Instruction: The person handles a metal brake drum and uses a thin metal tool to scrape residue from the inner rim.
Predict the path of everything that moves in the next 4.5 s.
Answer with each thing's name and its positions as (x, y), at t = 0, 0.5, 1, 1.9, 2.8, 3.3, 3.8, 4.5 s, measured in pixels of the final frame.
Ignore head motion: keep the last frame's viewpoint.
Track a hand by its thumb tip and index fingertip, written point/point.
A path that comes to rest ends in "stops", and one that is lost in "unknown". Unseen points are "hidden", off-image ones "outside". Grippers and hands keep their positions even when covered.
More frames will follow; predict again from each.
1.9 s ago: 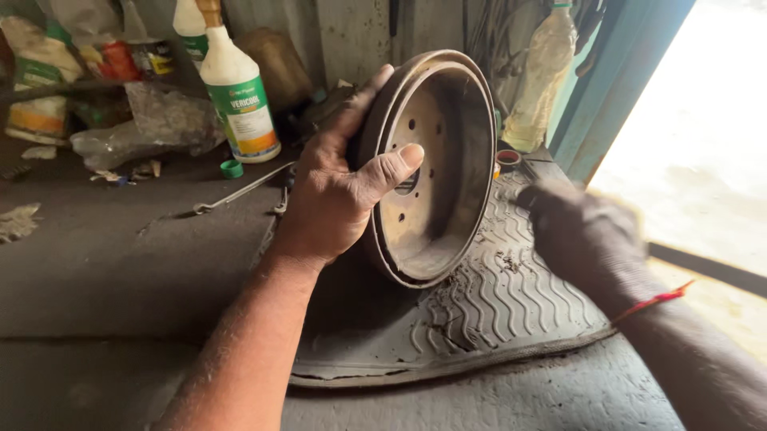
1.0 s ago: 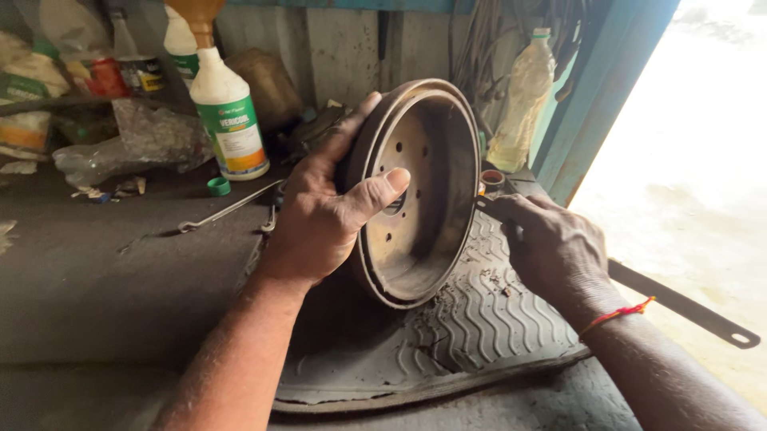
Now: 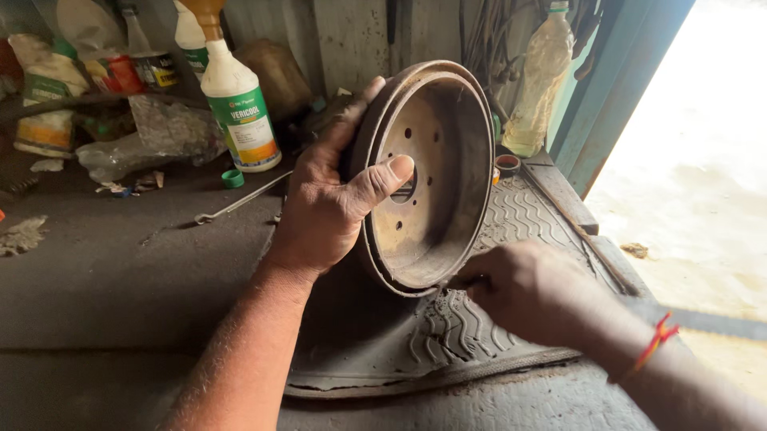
long flat hacksaw blade: (617, 309) (626, 298) (601, 290) (626, 258) (596, 257) (567, 270) (577, 258) (567, 244)
right hand: (469, 288)/(454, 278) (478, 282)/(460, 272) (484, 296)/(462, 277) (496, 223)/(478, 218) (485, 229)/(452, 224) (453, 261)/(421, 252) (455, 257)/(419, 255) (444, 271)/(414, 271)

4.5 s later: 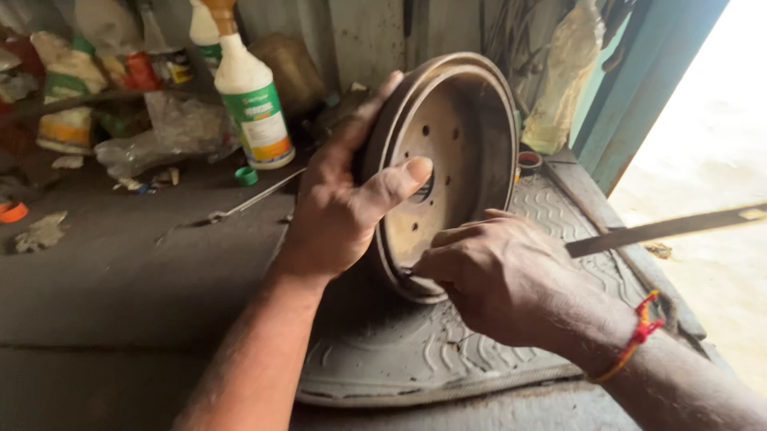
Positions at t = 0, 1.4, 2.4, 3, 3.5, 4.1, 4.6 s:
round metal brake drum: (440, 176) (441, 177) (448, 171) (455, 169) stops
long flat hacksaw blade: (593, 244) (606, 254) (596, 236) (618, 243) (670, 238) (684, 238) (697, 228)
left hand: (420, 170)/(398, 79) (423, 169)/(398, 80) (409, 169)/(389, 87) (436, 177)/(412, 84) (441, 171)/(412, 81) stops
right hand: (460, 271)/(428, 271) (531, 179)/(550, 186) (504, 175)/(539, 133) (573, 178)/(574, 170) (557, 183)/(555, 167) (560, 179)/(542, 173) (565, 163)/(544, 166)

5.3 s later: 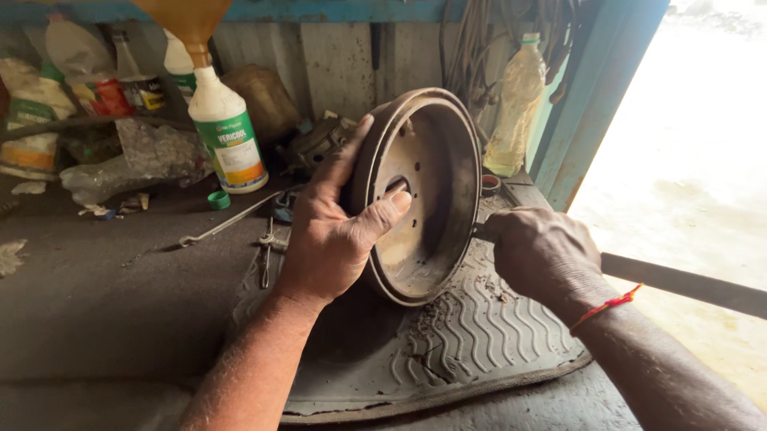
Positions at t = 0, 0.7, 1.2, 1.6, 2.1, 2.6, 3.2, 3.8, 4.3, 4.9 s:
long flat hacksaw blade: (623, 268) (617, 266) (620, 274) (616, 286) (615, 279) (610, 305) (604, 331) (578, 321) (574, 312) (558, 308)
right hand: (512, 233)/(486, 238) (520, 230)/(484, 215) (516, 238)/(473, 229) (500, 260)/(475, 254) (484, 245)/(475, 247) (479, 271)/(469, 268) (460, 290)/(459, 286) (439, 307)/(438, 291) (454, 289)/(446, 272) (456, 301)/(433, 277)

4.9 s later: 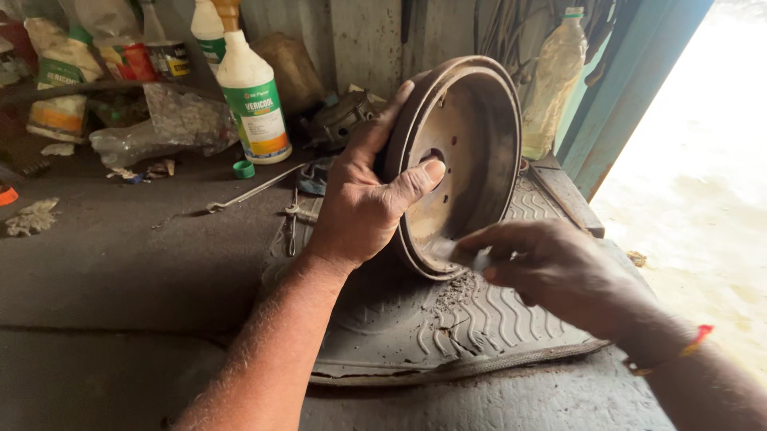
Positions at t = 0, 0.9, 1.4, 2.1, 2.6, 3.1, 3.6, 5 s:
long flat hacksaw blade: (593, 290) (685, 275) (667, 272) (624, 312) (672, 244) (655, 245) (633, 263) (622, 268)
right hand: (487, 277)/(463, 253) (574, 224)/(560, 203) (542, 220)/(518, 214) (501, 312)/(470, 288) (541, 259)/(538, 248) (534, 245)/(524, 239) (509, 273)/(499, 261) (499, 280)/(500, 268)

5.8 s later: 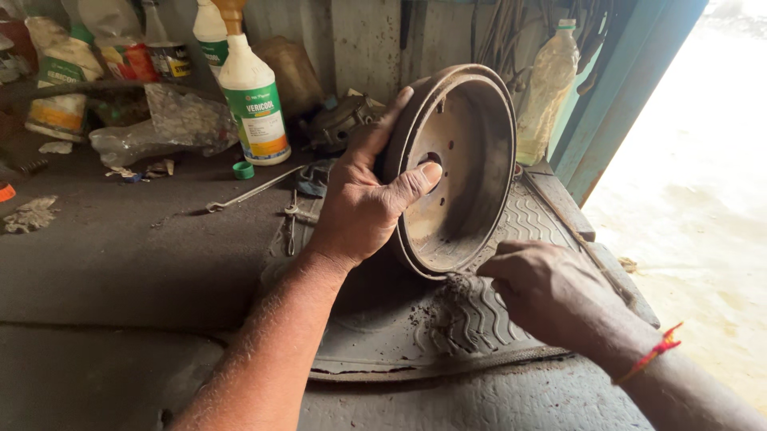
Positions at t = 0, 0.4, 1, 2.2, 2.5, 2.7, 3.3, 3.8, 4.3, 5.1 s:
long flat hacksaw blade: (605, 293) (635, 270) (613, 273) (633, 314) (648, 298) (620, 288) (641, 281) (643, 284) (632, 297) (635, 305)
right hand: (493, 280)/(472, 270) (514, 260)/(504, 250) (501, 269)/(492, 254) (506, 262)/(491, 252) (540, 242)/(532, 229) (518, 255)/(492, 239) (530, 282)/(500, 262) (523, 233)/(500, 226) (504, 251)/(483, 248) (519, 240)/(498, 230)

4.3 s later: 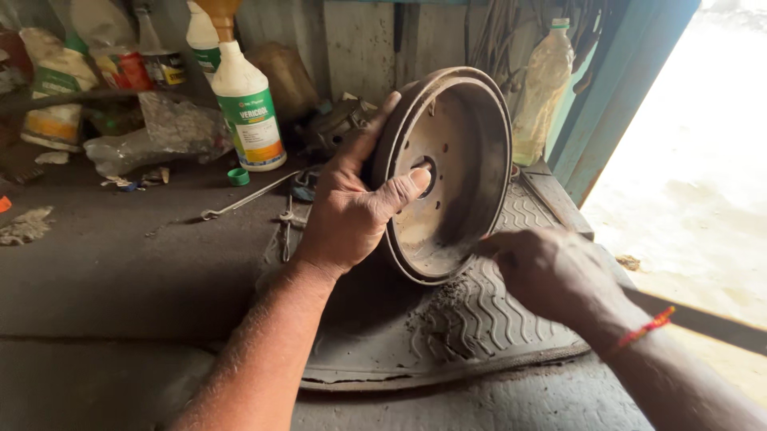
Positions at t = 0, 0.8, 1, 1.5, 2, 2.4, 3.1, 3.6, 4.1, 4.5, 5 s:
long flat hacksaw blade: (626, 296) (629, 304) (659, 305) (638, 296) (633, 305) (632, 291) (634, 289) (605, 307) (569, 328) (571, 322) (559, 316)
right hand: (497, 252)/(476, 249) (512, 240)/(491, 230) (529, 248)/(517, 236) (516, 253)/(493, 253) (489, 274)/(476, 269) (493, 260)/(474, 258) (499, 268)/(490, 265) (463, 290)/(455, 279) (442, 341)/(444, 334) (461, 332)/(462, 317) (455, 323)/(459, 309)

